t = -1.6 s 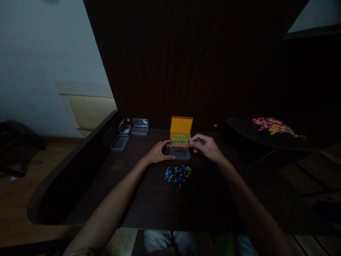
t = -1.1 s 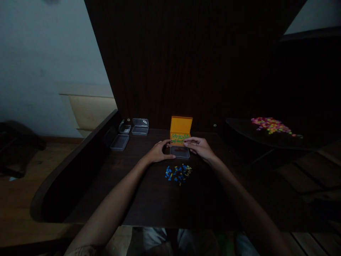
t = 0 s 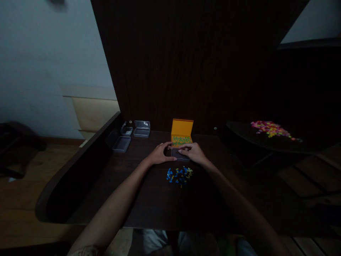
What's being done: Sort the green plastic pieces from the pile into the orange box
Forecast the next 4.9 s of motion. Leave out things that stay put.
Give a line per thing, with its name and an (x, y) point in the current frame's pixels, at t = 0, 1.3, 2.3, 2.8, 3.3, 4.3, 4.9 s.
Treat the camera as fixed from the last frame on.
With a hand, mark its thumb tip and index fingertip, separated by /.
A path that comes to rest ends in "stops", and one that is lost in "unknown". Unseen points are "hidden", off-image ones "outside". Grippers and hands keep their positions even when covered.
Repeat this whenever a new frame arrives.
small green plastic piece: hidden hidden hidden hidden hidden (180, 174) (185, 156)
right hand: (179, 151)/(177, 149) (181, 153)/(170, 151) (193, 151)/(184, 151) (188, 168)/(182, 167) (182, 176)/(179, 176) (182, 176)/(180, 176) (184, 157)/(186, 158)

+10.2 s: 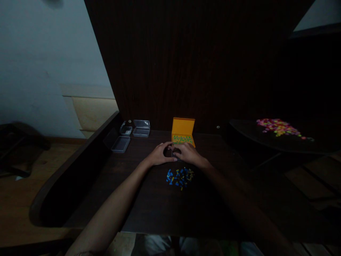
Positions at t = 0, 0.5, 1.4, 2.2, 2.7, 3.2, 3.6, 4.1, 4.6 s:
small green plastic piece: hidden hidden hidden hidden hidden hidden hidden (183, 172) (189, 156)
right hand: (176, 153)/(172, 151) (176, 154)/(171, 151) (191, 156)/(182, 151) (190, 166)/(185, 164) (188, 174)/(184, 173) (188, 173)/(184, 173) (186, 174)/(182, 172) (185, 173)/(183, 173) (190, 157)/(188, 157)

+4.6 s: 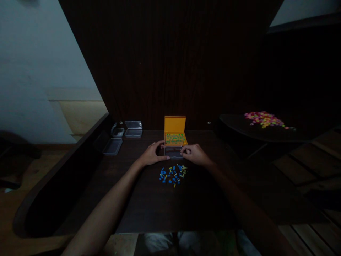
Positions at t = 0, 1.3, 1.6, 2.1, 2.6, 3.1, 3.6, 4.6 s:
right hand: (182, 154)/(181, 154) (184, 158)/(180, 154) (186, 157)/(181, 150) (185, 159)/(181, 153) (179, 169)/(174, 169) (178, 173)/(175, 173) stops

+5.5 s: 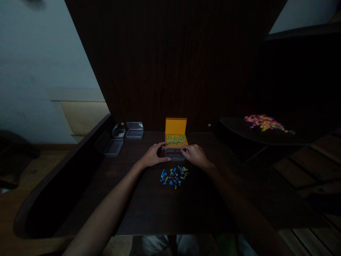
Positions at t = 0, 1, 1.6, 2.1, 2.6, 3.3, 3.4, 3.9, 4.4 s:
right hand: (183, 151)/(181, 151) (183, 154)/(180, 151) (183, 154)/(180, 151) (183, 153)/(181, 150) (176, 177)/(173, 175) (174, 177)/(173, 178) (175, 176)/(175, 176) (177, 186)/(174, 183) (179, 186)/(177, 183)

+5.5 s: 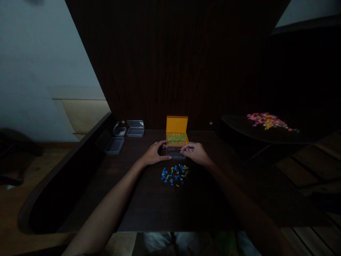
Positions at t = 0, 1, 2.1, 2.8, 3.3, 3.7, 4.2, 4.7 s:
right hand: (181, 152)/(180, 152) (179, 156)/(177, 157) (181, 152)/(180, 153) (180, 153)/(178, 153) (180, 155)/(179, 155) (188, 155)/(179, 154) (188, 159)/(180, 155) (189, 159)/(178, 153)

